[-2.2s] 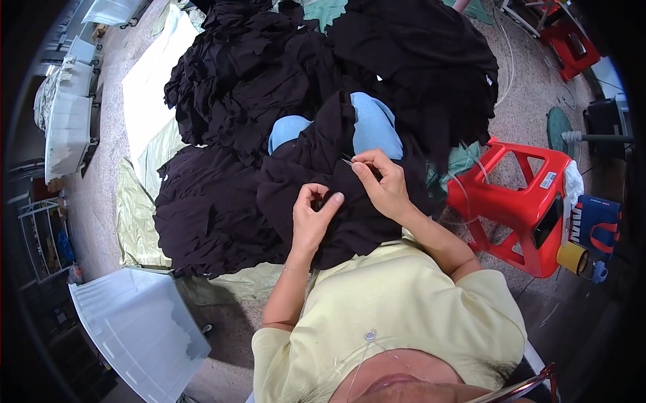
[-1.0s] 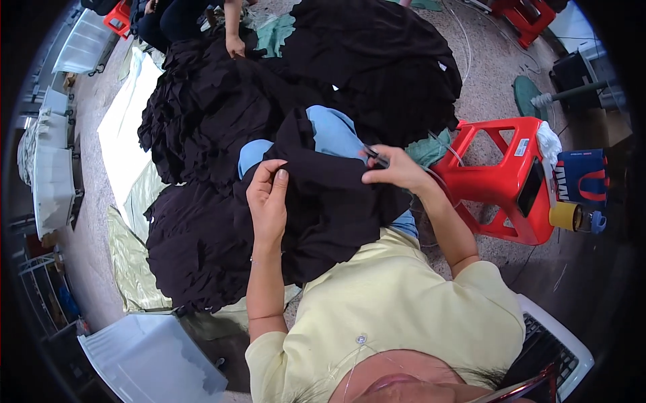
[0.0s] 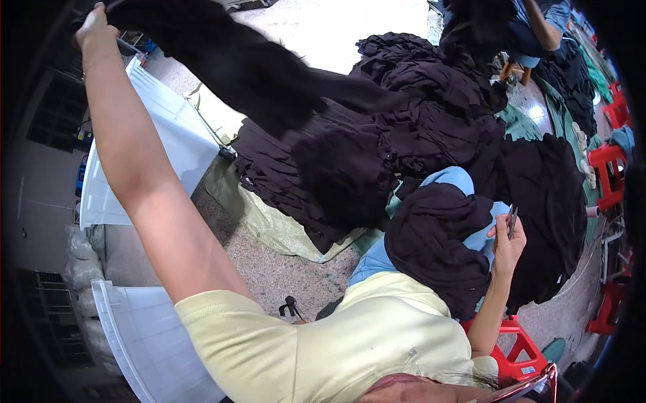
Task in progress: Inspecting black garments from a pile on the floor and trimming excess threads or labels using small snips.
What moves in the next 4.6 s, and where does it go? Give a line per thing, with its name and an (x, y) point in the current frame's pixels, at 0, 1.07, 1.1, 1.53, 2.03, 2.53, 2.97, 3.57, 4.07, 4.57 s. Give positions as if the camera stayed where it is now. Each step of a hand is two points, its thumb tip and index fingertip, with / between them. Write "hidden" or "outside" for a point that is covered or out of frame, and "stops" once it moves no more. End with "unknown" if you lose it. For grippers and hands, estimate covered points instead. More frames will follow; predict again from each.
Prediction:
small black thread snips: (512, 221) (498, 277) (497, 279) (522, 318) (517, 287) (478, 229) (606, 288) hidden (497, 305) hidden
black garment: (437, 240) (441, 254) (448, 255) (456, 261) (443, 251) (443, 254) (508, 233) (596, 243) (458, 230) (456, 230)
left hand: (100, 1)/(94, 24) (450, 256)/(460, 247) (447, 270)/(463, 255) (435, 261)/(448, 244) (420, 202)/(427, 192) (422, 266)/(433, 253) (398, 168)/(420, 155) (397, 16)/outside (413, 241)/(413, 238) (441, 253)/(441, 244)
right hand: (502, 216)/(498, 220) (493, 277)/(495, 271) (492, 280)/(495, 270) (527, 305)/(532, 304) (512, 277)/(515, 267) (463, 229)/(466, 223) (610, 262)/(606, 271) unknown

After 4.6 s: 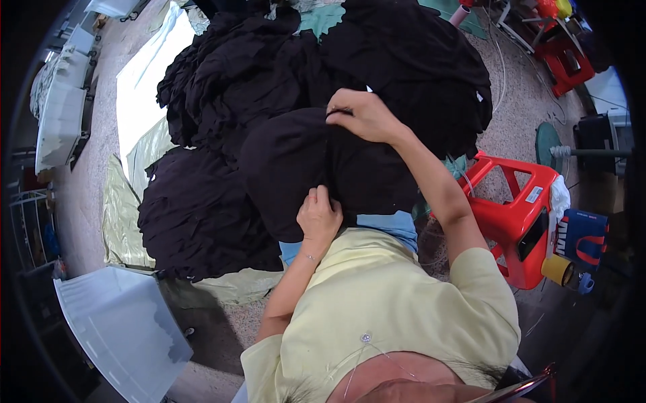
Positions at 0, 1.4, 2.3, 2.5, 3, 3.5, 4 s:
small black thread snips: hidden (365, 162) (365, 163) (384, 146) (374, 140) (371, 141) (419, 163)
black garment: (325, 169) (324, 148) (330, 147) (325, 151) (329, 151) (328, 152) (331, 156)
left hand: (335, 198)/(325, 193) (325, 185)/(321, 180) (336, 173)/(336, 168) (352, 150)/(343, 139) (352, 136)/(354, 135) (349, 137)/(351, 136) (381, 135)/(372, 105)
right hand: (336, 117)/(338, 111) (364, 165)/(366, 158) (358, 170)/(363, 164) (384, 148)/(385, 144) (372, 145)/(380, 138) (372, 143)/(378, 139) (408, 155)/(413, 163)

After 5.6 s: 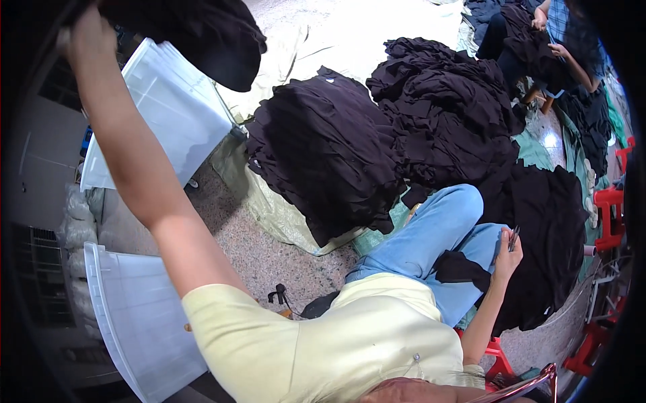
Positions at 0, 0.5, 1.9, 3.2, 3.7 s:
small black thread snips: (514, 239) (520, 260) (486, 272) (524, 288) (587, 339)
black garment: hidden hidden (435, 226) (523, 259) hidden
left hand: (91, 27)/(88, 21) (349, 215)/(354, 202) (410, 253)/(419, 232) (566, 197)/(571, 200) unknown
right hand: (498, 221)/(495, 219) (522, 253)/(513, 249) (475, 265)/(470, 266) (522, 266)/(532, 268) unknown

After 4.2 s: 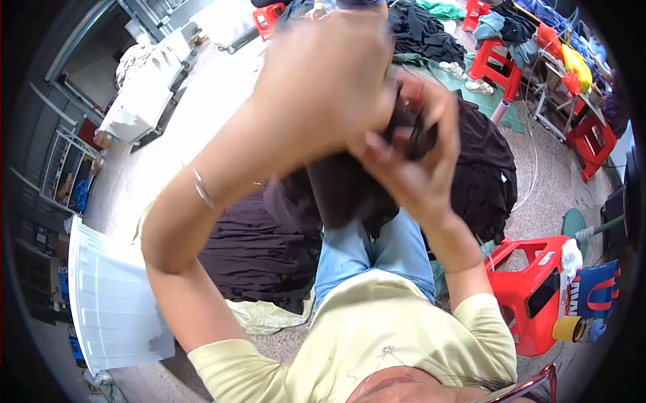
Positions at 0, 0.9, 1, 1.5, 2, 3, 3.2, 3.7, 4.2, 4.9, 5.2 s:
small black thread snips: (417, 136) (428, 185) (424, 193) (370, 216) (351, 233) (376, 217) (372, 219) (393, 200) (395, 203) (437, 197) (430, 206)
black garment: (338, 186) (361, 231) (362, 232) (355, 233) (355, 227) (360, 233) (360, 233) (360, 233) (362, 231) (381, 229) (346, 222)
left hand: (351, 129)/(340, 123) (334, 238)/(329, 232) (339, 232)/(333, 225) (333, 243)/(334, 240) (332, 236)/(335, 237) (358, 218)/(360, 219) (355, 217)/(359, 218) (370, 207)/(370, 205) (374, 199)/(378, 200) (398, 209)/(391, 183) (397, 233)/(392, 210)
right hand: (351, 232)/(386, 160) (420, 192)/(426, 185) (411, 190)/(415, 183) (375, 216)/(372, 214) (352, 237)/(355, 228) (375, 222)/(379, 212) (373, 223)/(377, 214) (394, 205)/(396, 201) (392, 206)/(397, 199) (422, 200)/(429, 201) (410, 205)/(417, 195)

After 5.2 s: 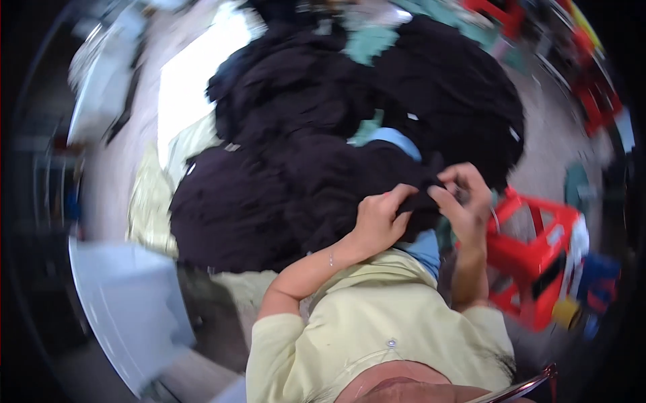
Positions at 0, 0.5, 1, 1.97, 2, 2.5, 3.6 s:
small black thread snips: (456, 191) (429, 148) (408, 154) (423, 199) (422, 201) (392, 181) hidden
black garment: (353, 191) (163, 186) (116, 244) hidden hidden hidden hidden
black garment: hidden hidden hidden (298, 97) (296, 97) (275, 54) (366, 215)
right hand: (434, 184)/(444, 175) (414, 152)/(414, 155) (396, 158)/(400, 161) (416, 188)/(418, 186) (416, 189)/(417, 187) (387, 172)/(390, 171) (415, 196)/(436, 164)

